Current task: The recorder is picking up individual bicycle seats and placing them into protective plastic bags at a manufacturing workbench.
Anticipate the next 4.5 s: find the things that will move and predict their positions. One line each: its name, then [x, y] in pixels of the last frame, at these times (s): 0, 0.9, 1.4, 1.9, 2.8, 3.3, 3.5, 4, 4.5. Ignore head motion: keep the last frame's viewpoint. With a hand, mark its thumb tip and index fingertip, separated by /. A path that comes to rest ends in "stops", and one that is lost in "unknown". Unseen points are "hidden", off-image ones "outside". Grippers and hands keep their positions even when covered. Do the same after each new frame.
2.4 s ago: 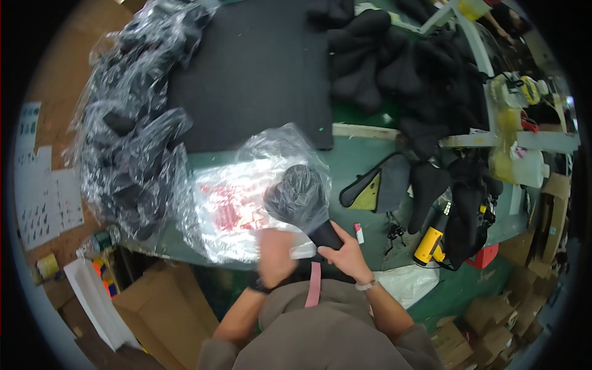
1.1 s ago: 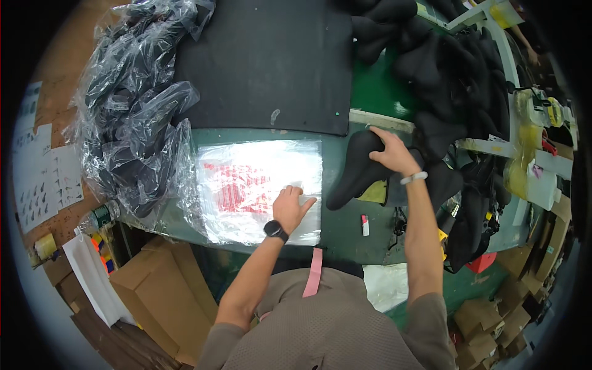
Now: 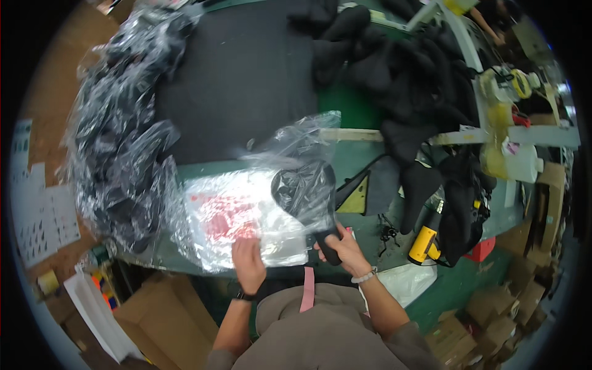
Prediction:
black bicycle seat: [404, 139] [404, 139] [305, 194] [314, 203] [316, 203] [325, 202] [321, 208] [330, 206] [300, 220]
small black snips: [388, 235] [388, 235] [388, 235] [331, 225] [322, 220] [384, 196] stops
left hand: [286, 259]/[290, 252] [254, 201]/[251, 195] [313, 211]/[320, 217] [305, 217]/[325, 220] [309, 218]/[328, 216] [312, 220]/[308, 220] [293, 218]/[285, 218] [281, 221]/[283, 222] [249, 220]/[255, 220]
right hand: [328, 231]/[323, 221] [422, 146]/[418, 126] [358, 240]/[373, 223] [336, 247]/[346, 219] [324, 235]/[331, 210] [348, 224]/[363, 211] [326, 232]/[330, 224] [330, 250]/[347, 224] [319, 256]/[327, 227]

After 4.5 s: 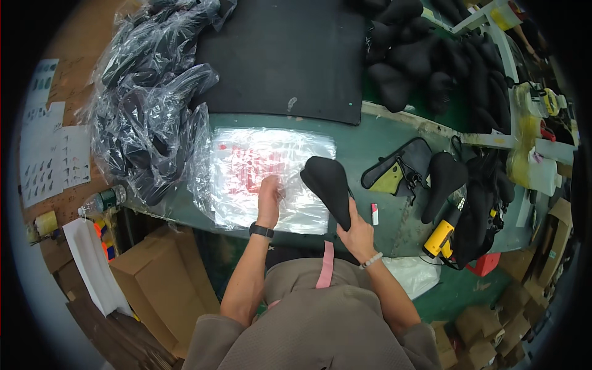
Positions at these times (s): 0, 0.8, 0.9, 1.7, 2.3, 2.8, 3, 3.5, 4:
black bicycle seat: [328, 185] [335, 153] [337, 145] hidden hidden hidden hidden hidden hidden
clear plastic bag: [273, 179] [329, 146] [337, 155] hidden hidden hidden hidden hidden hidden
black bicycle seat: [390, 85] [390, 85] [390, 85] [367, 88] [372, 149] [301, 181] [329, 166] [217, 129] [112, 121]
clear plastic bag: hidden [274, 176] [274, 176] [272, 179] [274, 180] [285, 177] [325, 136] [251, 112] hidden
black bicycle seat: hidden hidden hidden [447, 99] [447, 99] [447, 99] [447, 99] [447, 99] [429, 111]
left hand: [275, 178]/[281, 179] [301, 232]/[305, 230] [308, 239]/[312, 235] [308, 196]/[296, 189] [298, 189]/[300, 189] [322, 211]/[324, 207] [305, 235]/[309, 231] [226, 138]/[236, 133] [322, 159]/[318, 154]
right hand: [340, 227]/[353, 197] [349, 197]/[338, 192] [343, 192]/[333, 188] [392, 73]/[397, 81] [376, 176]/[367, 176] [323, 227]/[331, 194] [353, 200]/[346, 186] [369, 150]/[362, 147] [413, 126]/[410, 125]

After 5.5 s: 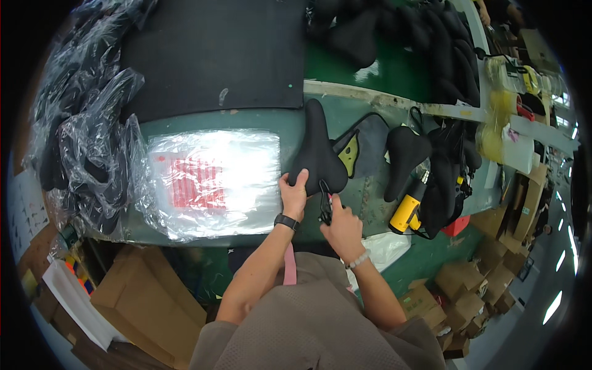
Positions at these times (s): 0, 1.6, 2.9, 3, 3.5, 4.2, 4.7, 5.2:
black bicycle seat: [317, 155] [296, 203] hidden hidden hidden hidden hidden hidden
clear plastic bag: [215, 183] [218, 182] [69, 145] hidden hidden hidden hidden hidden
black bicycle seat: [355, 39] [355, 39] [355, 39] [355, 39] [355, 39] [326, 139] [300, 172] [265, 170]
clear plastic bag: hidden hidden [216, 190] [216, 190] [222, 181] [216, 186] [218, 181] [245, 156]
small black snips: [325, 203] [371, 149] stops
left hand: [303, 168]/[290, 172] [254, 190]/[258, 191] [59, 182]/[74, 165] [117, 177]/[124, 170] [258, 191]/[252, 192] [262, 192]/[258, 190] [240, 176]/[245, 174] [283, 245]/[282, 238]
right hand: [325, 223]/[336, 193] [305, 233]/[321, 205] [331, 200]/[336, 189] [341, 195]/[350, 185] [351, 44]/[378, 41] [317, 165]/[317, 167] [304, 208]/[322, 182] [310, 205]/[303, 193]

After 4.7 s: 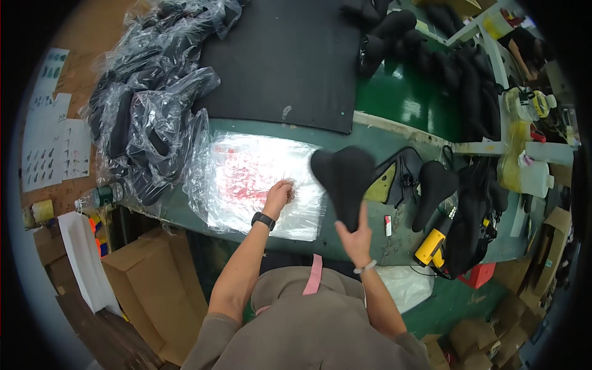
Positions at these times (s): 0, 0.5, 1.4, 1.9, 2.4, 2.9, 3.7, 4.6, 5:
black bicycle seat: [344, 179] [314, 170] [83, 99] stops
clear plastic bag: [266, 185] [298, 157] [83, 91] stops
black bicycle seat: [372, 54] [372, 54] [377, 42] [379, 155] [343, 170] [312, 190] [342, 186] [303, 188] [321, 162]
clear plastic bag: hidden [256, 187] [256, 187] [256, 187] [263, 185] [264, 185] [266, 186] [274, 181] [324, 171]
left hand: [288, 183]/[293, 183] [317, 241]/[318, 235] [298, 173]/[293, 164] [334, 178]/[321, 154] [301, 199]/[296, 200] [282, 190]/[287, 192] [311, 195]/[300, 187] [314, 209]/[317, 207] [318, 255]/[320, 247]
right hand: [341, 218]/[360, 197] [347, 212]/[342, 203] [360, 50]/[390, 52] [416, 160]/[403, 157] [332, 203]/[344, 197] [325, 227]/[343, 201] [342, 234]/[362, 213] [323, 233]/[336, 207] [329, 201]/[321, 205]

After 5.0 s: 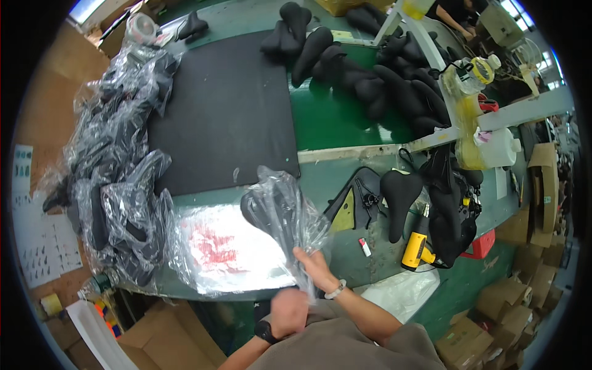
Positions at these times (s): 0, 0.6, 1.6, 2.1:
black bicycle seat: [368, 92] [368, 92] [307, 208] [313, 220]
left hand: [300, 299]/[300, 292] [151, 193]/[159, 187] [295, 223]/[295, 220] [274, 251]/[272, 251]
right hand: [297, 249]/[292, 253] [359, 117]/[381, 104] [341, 186]/[329, 167] [328, 251]/[330, 248]

